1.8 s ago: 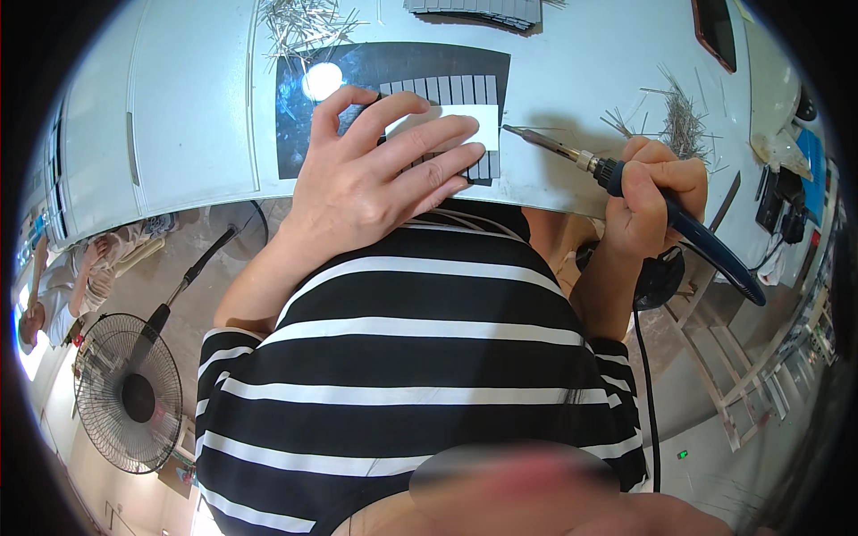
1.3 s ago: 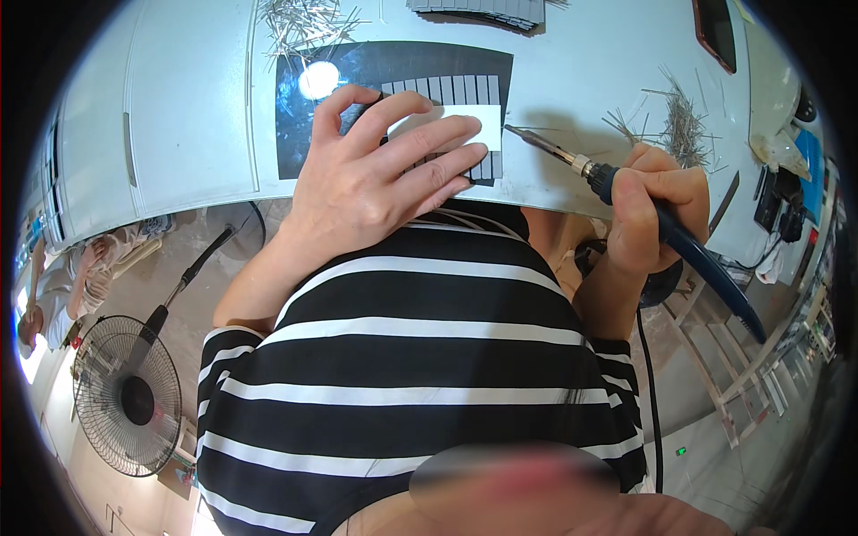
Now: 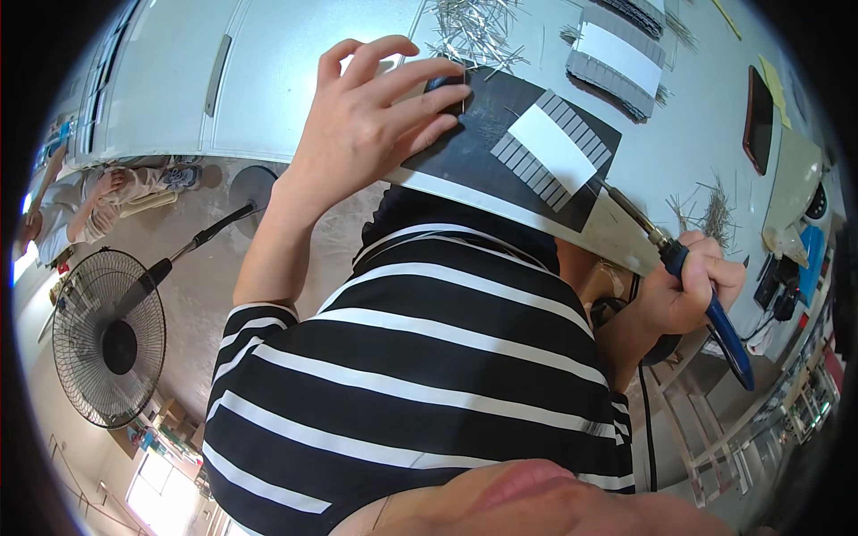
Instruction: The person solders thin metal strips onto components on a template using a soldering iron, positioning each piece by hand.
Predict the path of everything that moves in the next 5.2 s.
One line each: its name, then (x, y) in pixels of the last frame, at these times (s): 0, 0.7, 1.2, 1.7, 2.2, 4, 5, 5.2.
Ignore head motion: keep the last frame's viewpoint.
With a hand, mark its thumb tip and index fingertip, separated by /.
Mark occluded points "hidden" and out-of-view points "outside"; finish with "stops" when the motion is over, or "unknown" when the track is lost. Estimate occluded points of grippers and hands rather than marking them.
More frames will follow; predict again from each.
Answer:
blue soldering iron: (677, 260) (584, 171) (608, 185) (629, 210) (620, 213) (602, 202) (608, 176) (604, 174)
thin metal strip: (464, 94) (494, 111) (495, 121) (493, 130) (495, 134) hidden (489, 136) (489, 136)
left hand: (442, 115)/(463, 90) (479, 168)/(481, 111) (483, 184)/(484, 120) (481, 191)/(478, 130) (484, 195)/(483, 133) unknown
right hand: (692, 258)/(701, 265) (533, 182)/(549, 158) (551, 205)/(575, 173) (623, 209)/(648, 194) (609, 203)/(646, 204) (596, 189)/(620, 199) (608, 144)/(620, 178) (599, 139)/(614, 174)

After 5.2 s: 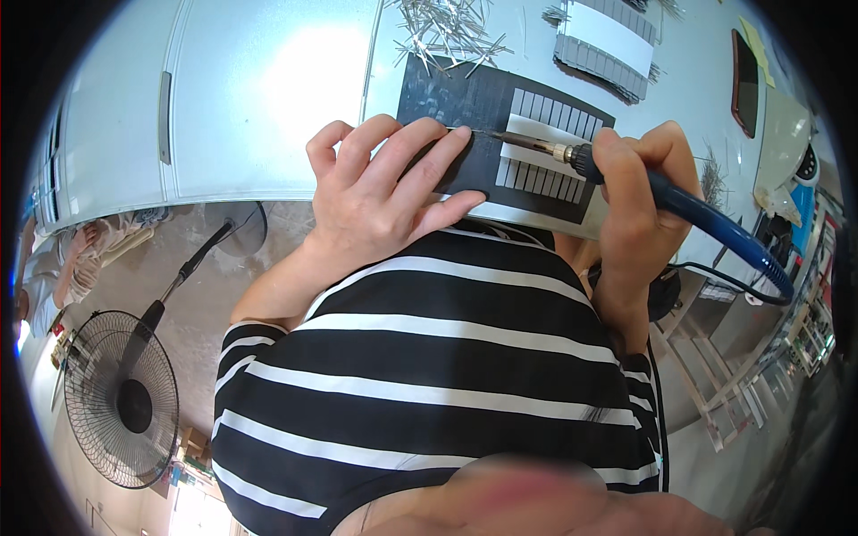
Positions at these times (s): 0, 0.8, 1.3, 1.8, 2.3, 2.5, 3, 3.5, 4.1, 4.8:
blue soldering iron: (603, 166) (638, 219) (617, 195) (614, 191) (605, 189) (602, 188) (600, 186) (605, 184) (616, 183) (688, 205)
thin metal strip: (473, 130) (472, 117) (474, 121) (476, 124) (479, 129) (480, 130) (480, 130) (480, 130) (480, 130) (451, 113)
left hand: (476, 199)/(459, 135) (466, 163)/(460, 125) (472, 174)/(462, 120) (477, 183)/(460, 124) (481, 187)/(464, 126) (483, 190)/(464, 126) unknown
right hand: (596, 130)/(614, 165) (647, 208)/(657, 223) (621, 182)/(638, 198) (613, 172)/(637, 191) (602, 171)/(627, 191) (598, 168)/(621, 187) (598, 167)/(620, 184) (598, 156)/(621, 187) (610, 154)/(623, 183) (691, 215)/(700, 208)

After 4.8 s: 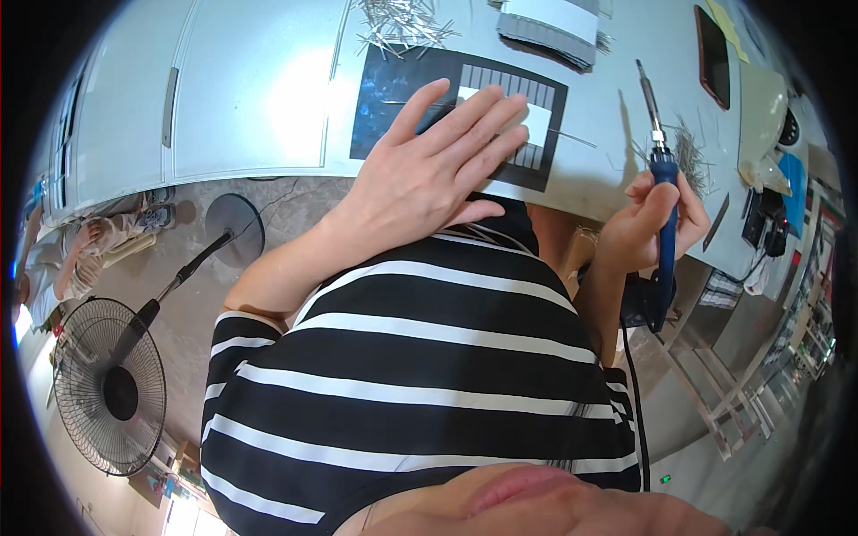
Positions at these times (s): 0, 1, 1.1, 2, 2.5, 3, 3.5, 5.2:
blue soldering iron: (664, 177) (654, 196) (648, 195) (677, 193) (690, 187) (657, 158) (639, 153) (645, 161)
striped gray panel with white band: (501, 118) outside outside outside hidden hidden hidden hidden
striped gray panel with white band: (548, 16) (548, 16) (548, 16) (558, 49) (547, 46) (485, 124) (481, 131) (484, 131)
thin metal strip: hidden hidden hidden hidden hidden (594, 155) (580, 156) (573, 158)
left hand: (499, 206)/(522, 131) outside outside (553, 46)/outside (549, 82)/(597, 12) (465, 166)/(542, 112) (477, 178)/(508, 145) (530, 194)/(564, 167)
right hand: (667, 184)/(678, 180) (659, 204)/(661, 197) (651, 203)/(650, 196) (662, 210)/(673, 174) (644, 174)/(666, 172) (590, 152)/(627, 149) (581, 145)/(605, 144) (590, 155)/(610, 154)

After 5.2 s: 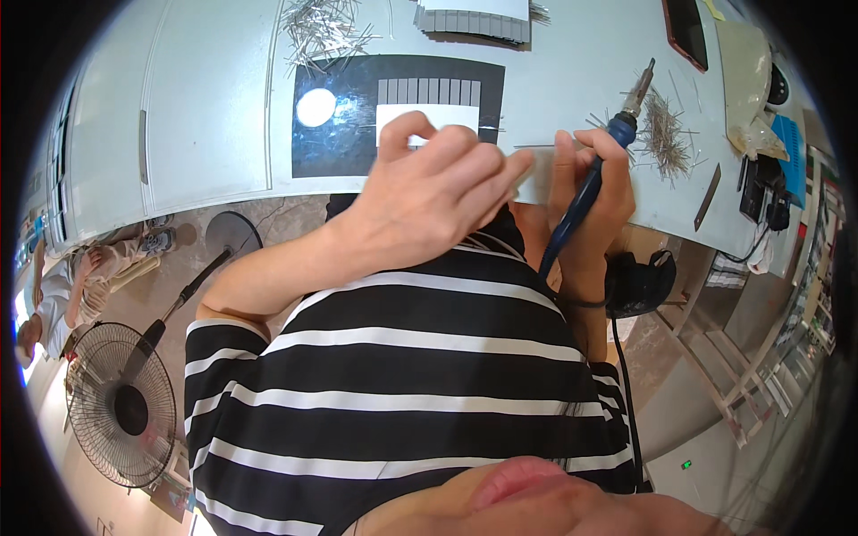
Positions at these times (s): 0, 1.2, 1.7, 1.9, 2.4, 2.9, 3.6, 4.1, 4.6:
blue soldering iron: (615, 139) (586, 213) (584, 203) (587, 204) (585, 196) (579, 193) (603, 206) (579, 190) (592, 196)
left hand: (491, 189)/(521, 156) (431, 171)/(467, 145) (427, 166)/(465, 143) unknown
right hand: (556, 140)/(575, 136) (586, 188)/(605, 204) (576, 180)/(603, 199) (584, 181)/(610, 205) (580, 174)/(601, 195) (566, 168)/(592, 191) (594, 173)/(615, 202) (561, 158)/(585, 184) (589, 166)/(612, 196)

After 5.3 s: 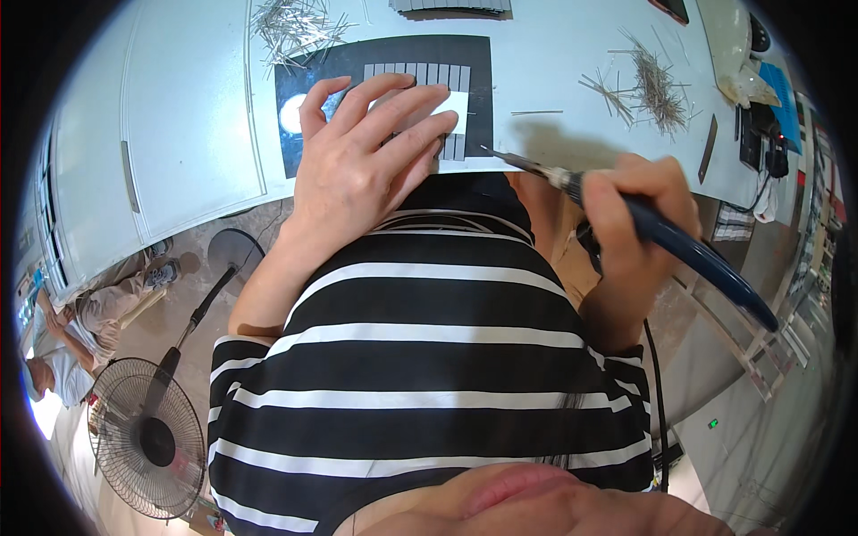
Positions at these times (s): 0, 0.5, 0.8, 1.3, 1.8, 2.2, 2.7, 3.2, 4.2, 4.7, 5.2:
blue soldering iron: (599, 196) (659, 228) (668, 152) (563, 92) (600, 106) (619, 110) (579, 78) (628, 97) (588, 97) (560, 88) (560, 86)
thin metal strip: (538, 113) (538, 113) (538, 113) (521, 108) (509, 106) (509, 106) (506, 116) (501, 113) (500, 110) stops
right hand: (587, 174)/(612, 187) (659, 205)/(676, 227) (667, 171)/(692, 140) (512, 107)/(532, 82) (566, 128)/(625, 91) (549, 118)/(586, 95) (510, 115)/(552, 77) (591, 134)/(615, 76) (505, 117)/(551, 97) (485, 114)/(522, 88) (489, 112)/(523, 87)

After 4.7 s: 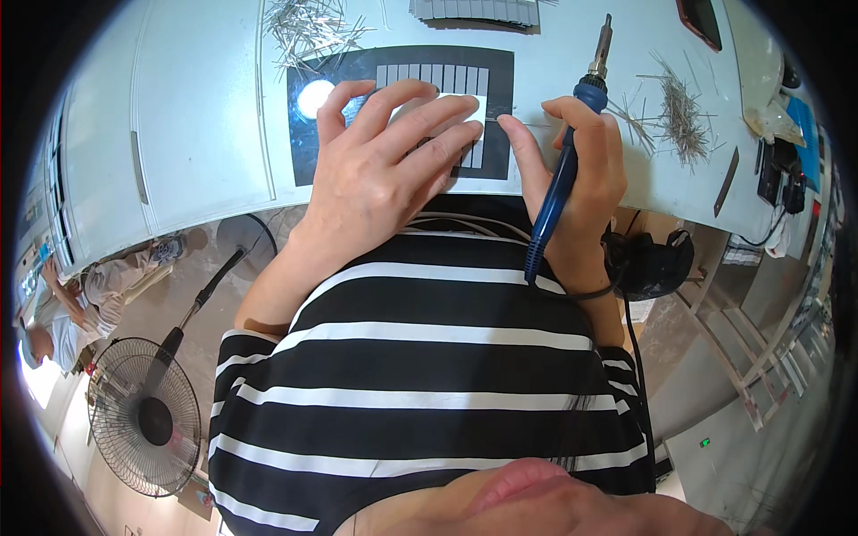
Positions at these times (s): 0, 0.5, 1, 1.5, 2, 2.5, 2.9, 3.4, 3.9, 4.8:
blue soldering iron: (586, 107) (587, 106) (579, 106) (577, 106) (576, 106) (576, 106) (636, 155) (623, 199) (608, 175) (601, 162)
right hand: (507, 127)/(548, 105) (512, 124)/(548, 104) (512, 123)/(543, 108) (511, 124)/(540, 107) (511, 123)/(540, 109) (512, 126)/(541, 109) (671, 211)/(677, 138) (631, 192)/(651, 199) (614, 161)/(635, 178) (591, 137)/(629, 165)

